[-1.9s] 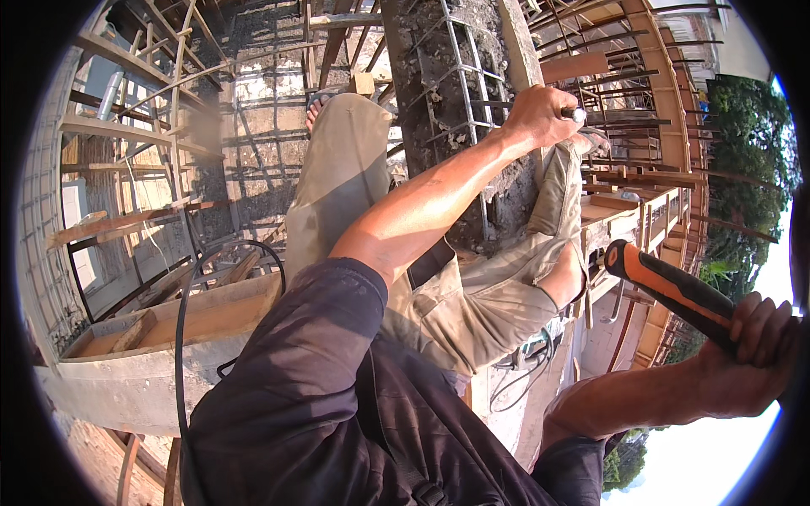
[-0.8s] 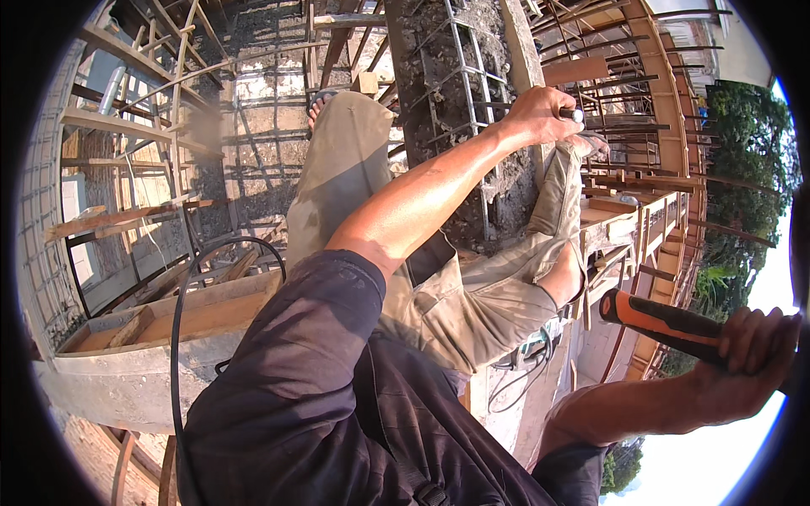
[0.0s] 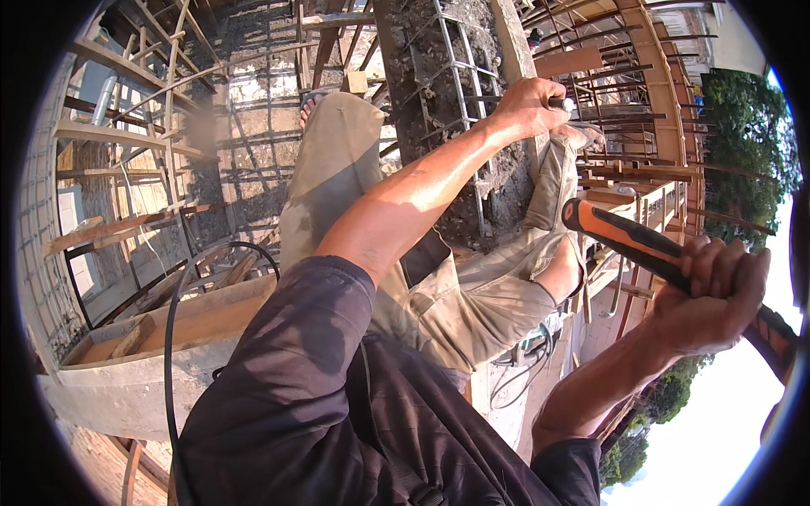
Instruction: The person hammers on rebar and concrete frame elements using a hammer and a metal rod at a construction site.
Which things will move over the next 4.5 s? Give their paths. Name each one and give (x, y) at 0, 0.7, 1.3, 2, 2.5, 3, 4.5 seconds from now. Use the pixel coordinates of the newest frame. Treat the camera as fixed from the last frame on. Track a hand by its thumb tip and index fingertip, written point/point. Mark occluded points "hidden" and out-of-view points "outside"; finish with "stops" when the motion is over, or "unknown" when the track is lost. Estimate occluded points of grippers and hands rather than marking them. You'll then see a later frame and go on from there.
ball-peen hammer with orange and black handle: (711, 281) (593, 212) (592, 212) (544, 315) (465, 304) stops
long steel chisel rod: (525, 101) (524, 102) (522, 102) (514, 74) (508, 55) (461, 53) (439, 65)
left hand: (564, 115)/(551, 113) (564, 117)/(552, 113) (556, 117)/(549, 113) (551, 73)/(517, 86) (536, 47)/(512, 63) outside/(405, 7) (429, 3)/(427, 35)
right hand: (741, 256)/(716, 291) (607, 195)/(599, 225) (599, 192)/(595, 223) (530, 301)/(530, 318) (454, 299)/(450, 311) (453, 294)/(455, 311) (452, 292)/(452, 303)

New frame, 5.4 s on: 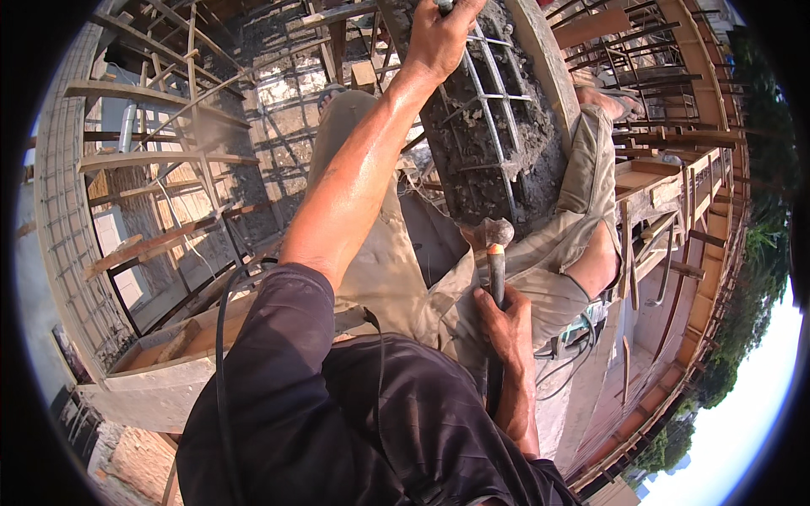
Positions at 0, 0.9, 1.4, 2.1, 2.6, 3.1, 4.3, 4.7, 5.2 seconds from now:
ball-peen hammer with orange and black handle: (497, 297) (530, 309) (534, 299) (557, 300) (546, 304) (674, 310) (779, 343) (644, 244) (593, 221)
long steel chisel rod: (440, 25) (553, 4) (576, 29) (546, 78) (570, 75) (544, 71) (531, 67) (522, 66) (523, 62)
right hand: (482, 291)/(484, 296) (517, 292)/(513, 295) (518, 286)/(517, 290) (544, 284)/(542, 291) (540, 281)/(538, 294) (694, 284)/(673, 281) unknown

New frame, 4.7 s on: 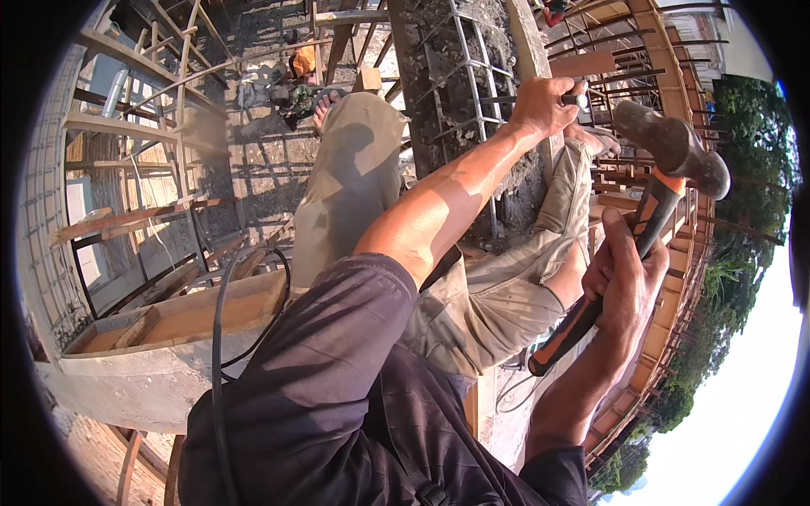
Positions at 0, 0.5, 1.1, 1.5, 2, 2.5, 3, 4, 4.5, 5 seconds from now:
ball-peen hammer with orange and black handle: (630, 253) (587, 235) (599, 239) (657, 236) (776, 307) (731, 320) (666, 254) (597, 228) (609, 310) (521, 335)
long steel chisel rod: (534, 100) (534, 96) (536, 97) (536, 100) (534, 96) (533, 97) (527, 95) (534, 104) (523, 113) (533, 104)
left hand: (586, 92)/(568, 99) (574, 104)/(575, 89) (585, 98)/(569, 100) (584, 106)/(571, 103) (584, 107)/(564, 83) (578, 107)/(566, 86) (570, 104)/(562, 96) (572, 117)/(574, 101) (568, 124)/(549, 122) (577, 103)/(563, 105)
right hand: (616, 208)/(620, 235) (569, 211)/(575, 234) (582, 202)/(586, 227) (659, 183)/(647, 216) unknown

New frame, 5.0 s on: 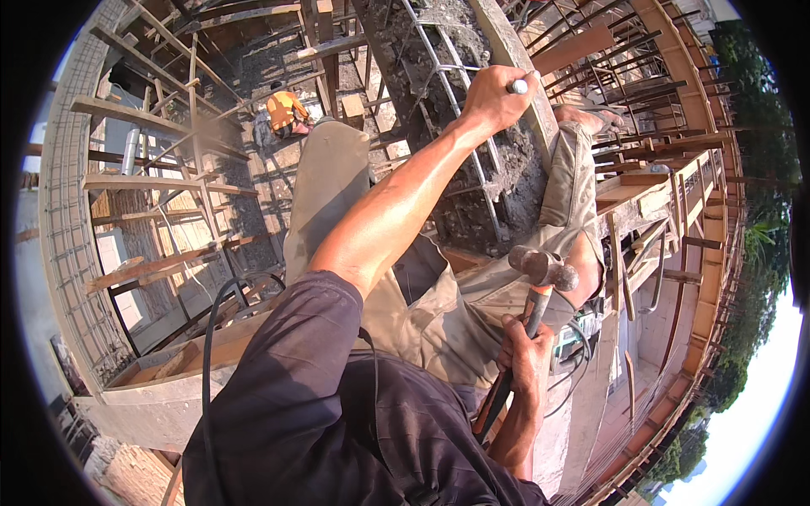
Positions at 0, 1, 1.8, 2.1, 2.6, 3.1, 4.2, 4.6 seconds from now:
ball-peen hammer with orange and black handle: (525, 339) (487, 325) (487, 319) (485, 311) (485, 310) (475, 311) stops
long steel chisel rod: (494, 94) (331, 51) (409, 79) (423, 90) (448, 112) (489, 219) (372, 33) (389, 45)
left hand: (538, 79)/(528, 85) outside/(254, 17) (390, 20)/(393, 62) (437, 51)/(435, 81) (476, 79)/(459, 110) (484, 426)/(433, 397) outside/(322, 13) outside/(360, 25)
right hand: (509, 319)/(513, 331) (471, 316)/(474, 333) (473, 316)/(475, 331) (468, 312)/(476, 327) (467, 307)/(471, 317) (469, 315)/(470, 320) stops

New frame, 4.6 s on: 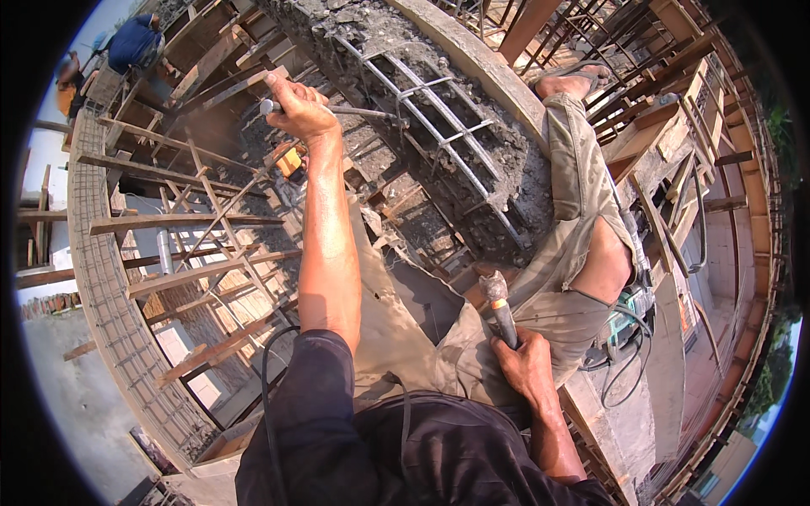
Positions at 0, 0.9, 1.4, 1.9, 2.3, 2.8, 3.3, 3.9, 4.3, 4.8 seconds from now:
ball-peen hammer with orange and black handle: (509, 335) (508, 333) (506, 334) (509, 332) (508, 334) (507, 333) (508, 332) (506, 318) (428, 187) (408, 159)
long steel chisel rod: (329, 109) (308, 135) (303, 124) (336, 100) (324, 102) (319, 110) (271, 108) (360, 115) (366, 124) (389, 121)
left hand: (263, 75)/(294, 102) (241, 114)/(275, 132) (218, 126)/(255, 136) (287, 56)/(313, 89) (273, 59)/(301, 86) (249, 79)/(283, 101) (243, 67)/(271, 102) (349, 80)/(367, 108) (365, 92)/(379, 118) (406, 89)/(406, 92)
right hand: (502, 343)/(508, 342) (499, 343)/(506, 342) (499, 342)/(506, 344) (500, 342)/(508, 341) (499, 342)/(506, 340) (499, 342)/(508, 341) (500, 341)/(509, 338) (482, 309)/(491, 310) (392, 185)/(414, 187) (372, 155)/(410, 163)

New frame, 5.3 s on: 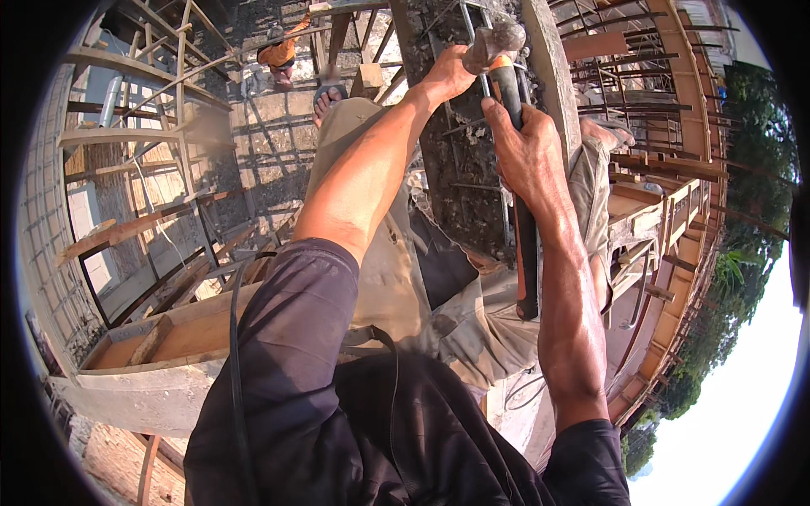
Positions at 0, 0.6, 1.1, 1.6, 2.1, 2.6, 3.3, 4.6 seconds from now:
ball-peen hammer with orange and black handle: (516, 139) (517, 135) (524, 125) (604, 82) (658, 91) (534, 164) (627, 199) (524, 157)
long steel chisel rod: (456, 68) (455, 67) (455, 65) (450, 63) (460, 65) (451, 61) (457, 94) (456, 88)
left hand: (492, 60)/(484, 54) (489, 60)/(483, 56) (495, 62)/(481, 58) (486, 61)/(467, 63) (497, 67)/(482, 67) (477, 62)/(474, 65) (495, 91)/(475, 96) (482, 103)/(480, 94)
right hand: (491, 102)/(502, 132) (489, 106)/(505, 122) (496, 116)/(505, 136) outside/(575, 27) outside/(621, 3) (503, 155)/(511, 160) (586, 152)/(585, 169) (528, 132)/(528, 146)

